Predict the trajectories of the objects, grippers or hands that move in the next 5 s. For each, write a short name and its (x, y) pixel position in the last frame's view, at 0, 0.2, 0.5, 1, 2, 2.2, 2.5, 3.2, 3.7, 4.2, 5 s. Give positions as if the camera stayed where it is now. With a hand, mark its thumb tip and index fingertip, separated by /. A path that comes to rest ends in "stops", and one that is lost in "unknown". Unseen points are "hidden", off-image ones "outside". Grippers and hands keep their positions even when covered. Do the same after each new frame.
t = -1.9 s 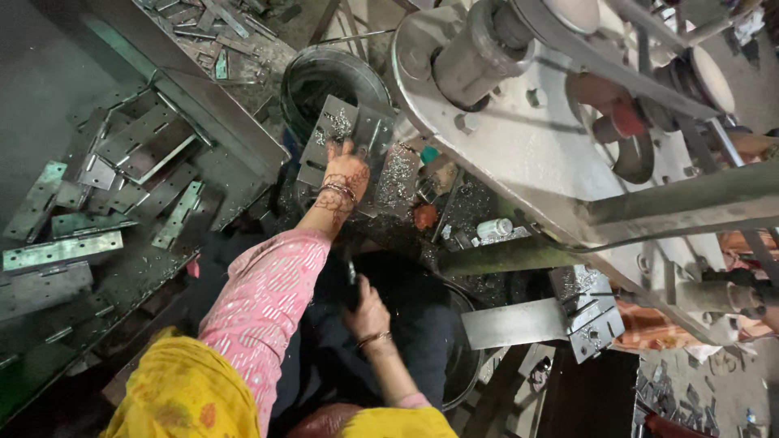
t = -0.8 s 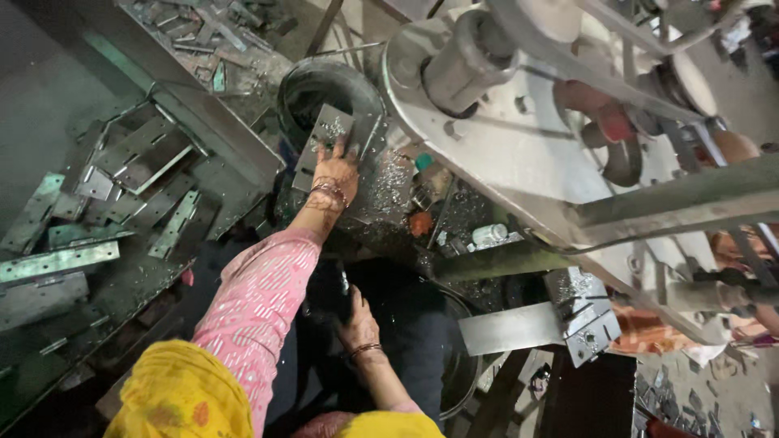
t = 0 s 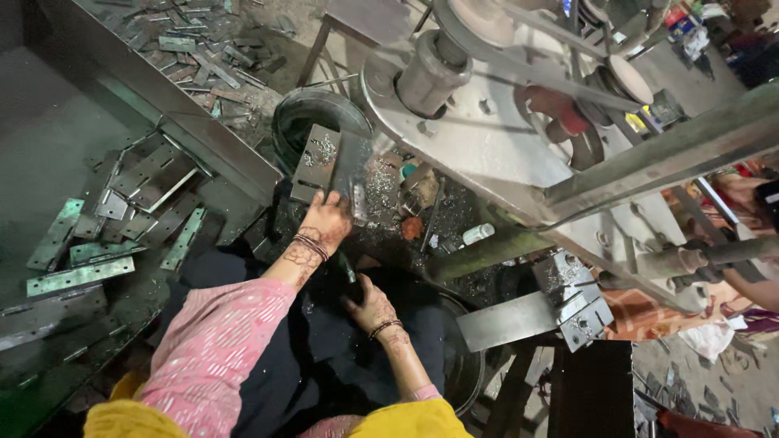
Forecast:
steel hinge: (358, 201) (352, 197) (387, 206) (352, 190) (352, 172) (352, 163) (353, 167) (353, 155) (355, 147) (356, 159) (356, 159)
left hand: (341, 224)/(341, 218) (332, 208)/(338, 199) (353, 192)/(354, 180) (339, 222)/(341, 212) (346, 202)/(348, 188) (344, 209)/(344, 202) (343, 201)/(343, 195) (340, 196)/(340, 185) (340, 192)/(339, 184) (206, 260)/(197, 249) (190, 242)/(173, 223)
right hand: (344, 302)/(358, 274) (357, 278)/(369, 256) (394, 232)/(401, 225) (354, 250)/(360, 222) (337, 317)/(356, 284) (333, 318)/(353, 287) (347, 320)/(360, 286) (341, 315)/(356, 283) (337, 316)/(354, 282) (347, 302)/(359, 273) (343, 305)/(360, 275)

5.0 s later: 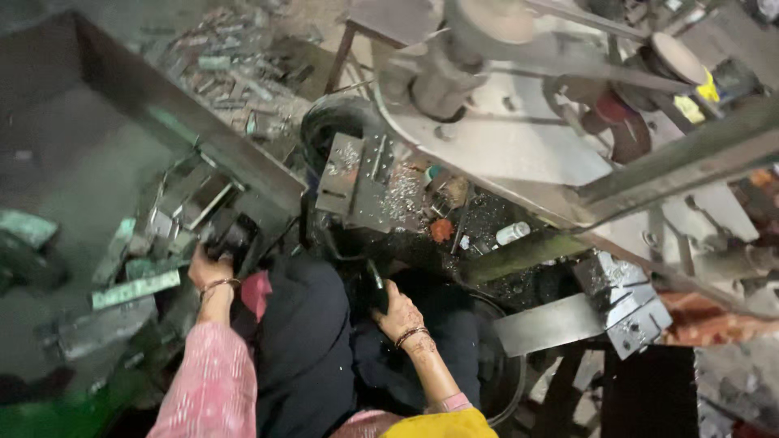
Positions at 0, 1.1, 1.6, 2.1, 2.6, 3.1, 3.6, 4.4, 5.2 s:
bent metal lever with black grip: (374, 274) (379, 269) (380, 274) (384, 262) (380, 266) (381, 270) (388, 269) (385, 266) (383, 261)
steel hinge: (229, 237) (335, 222) (307, 231) (289, 227) (337, 204) (379, 199) (380, 207) (374, 191) (368, 190)
left hand: (228, 254)/(212, 237) (330, 222)/(339, 205) (301, 238)/(295, 209) (291, 227)/(294, 208) (320, 197)/(322, 177) (372, 222)/(367, 203) (363, 233)/(376, 216) (366, 235)/(369, 227) (365, 234)/(365, 222)

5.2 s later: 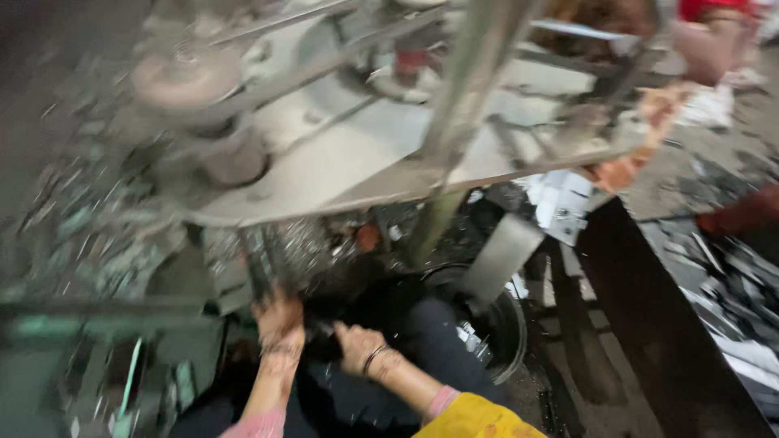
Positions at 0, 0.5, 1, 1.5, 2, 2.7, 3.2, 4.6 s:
bent metal lever with black grip: (316, 324) (332, 339) (339, 346) (340, 342) (340, 348) (337, 344) (332, 330) (329, 334)
steel hinge: (268, 265) (276, 267) (272, 262) (269, 250) (270, 246) (262, 241) (264, 247) (280, 298)
left hand: (291, 306)/(285, 294) (285, 301)/(283, 288) (289, 296)/(283, 285) (284, 284)/(280, 275) (279, 275)/(282, 265) (273, 270)/(274, 265) (280, 281)/(278, 271) (267, 304)/(255, 281)
right hand: (341, 361)/(338, 328) (347, 375)/(347, 336) (351, 381)/(348, 338) (353, 382)/(351, 339) (353, 384)/(352, 344) (350, 377)/(350, 341) (353, 365)/(348, 328) (325, 311)/(314, 289)

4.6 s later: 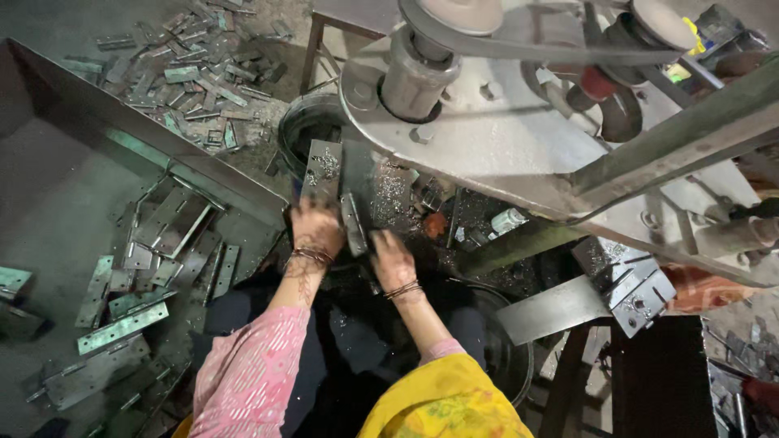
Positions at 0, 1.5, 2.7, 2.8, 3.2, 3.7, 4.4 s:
bent metal lever with black grip: (369, 277) (368, 294) (369, 296) (373, 291) (365, 275) stops
steel hinge: (353, 224) (358, 178) (363, 161) (364, 153) (349, 158) stops
steel hinge: (195, 260) (195, 260) (195, 260) (195, 260) (195, 260) (206, 255) (216, 267)
left hand: (332, 222)/(332, 197) (355, 217)/(352, 204) (357, 198)/(357, 183) (363, 200)/(359, 187) (276, 215)/(270, 214) (200, 269)/(182, 254) (216, 277)/(183, 281)
right hand: (374, 256)/(375, 232) (366, 334)/(379, 299) (364, 329)/(379, 295) (366, 326)/(383, 294) (372, 313)/(380, 279) stops

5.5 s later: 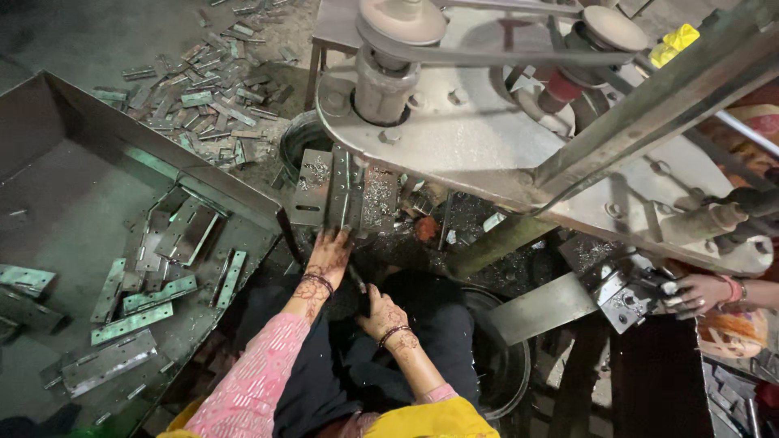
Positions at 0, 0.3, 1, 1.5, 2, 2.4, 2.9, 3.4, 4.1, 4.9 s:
steel hinge: (346, 195) (346, 192) (342, 180) (345, 187) (348, 175) (347, 167) (343, 170) (340, 217) (367, 210) (344, 202)
left hand: (347, 249)/(351, 241) (338, 241)/(351, 222) (340, 225)/(338, 216) (341, 217)/(343, 210) (342, 211)/(345, 202) (339, 205)/(342, 194) (339, 207)/(340, 200) (328, 249)/(331, 236) (332, 205)/(328, 190) (338, 241)/(341, 229)
right hand: (359, 321)/(371, 284) (357, 318)/(370, 287) (361, 321)/(372, 287) (359, 325)/(374, 288) (352, 327)/(366, 293) (356, 323)/(368, 290) (356, 318)/(367, 289) (357, 324)/(371, 289) (391, 228)/(399, 221) (357, 334)/(371, 294)

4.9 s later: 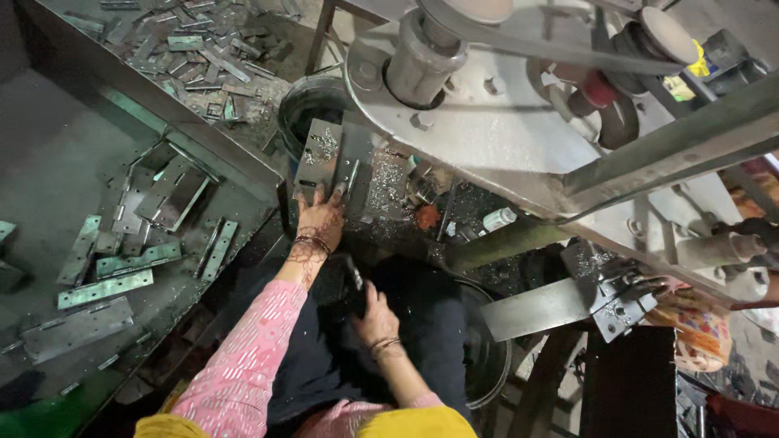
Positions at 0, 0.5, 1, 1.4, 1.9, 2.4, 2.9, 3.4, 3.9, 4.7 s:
bent metal lever with black grip: (355, 275) (354, 262) (354, 267) (355, 280) (351, 277) (357, 260) (350, 259) (351, 260) (352, 260) (353, 276)
steel hinge: (352, 180) (350, 168) (353, 161) (361, 153) (356, 143) (355, 140) (355, 140) (355, 140) (355, 140) hidden
steel hinge: (217, 249) (217, 249) (217, 249) (217, 249) (217, 249) (217, 249) (220, 232) (220, 231) (330, 190) (352, 177)
left hand: (340, 220)/(343, 207) (344, 200)/(345, 186) (343, 197)/(344, 190) (346, 188)/(351, 172) (345, 181)/(345, 175) (278, 213)/(273, 201) (230, 244)/(209, 228) (213, 236)/(204, 210) (331, 191)/(318, 168) (339, 219)/(340, 202)
right hand: (350, 318)/(369, 279) (354, 310)/(371, 273) (352, 308)/(368, 272) (345, 311)/(363, 279) (348, 315)/(365, 279) (358, 301)/(372, 269) (353, 304)/(366, 272) (354, 303)/(367, 270) (353, 306)/(368, 268) (348, 316)/(365, 278)

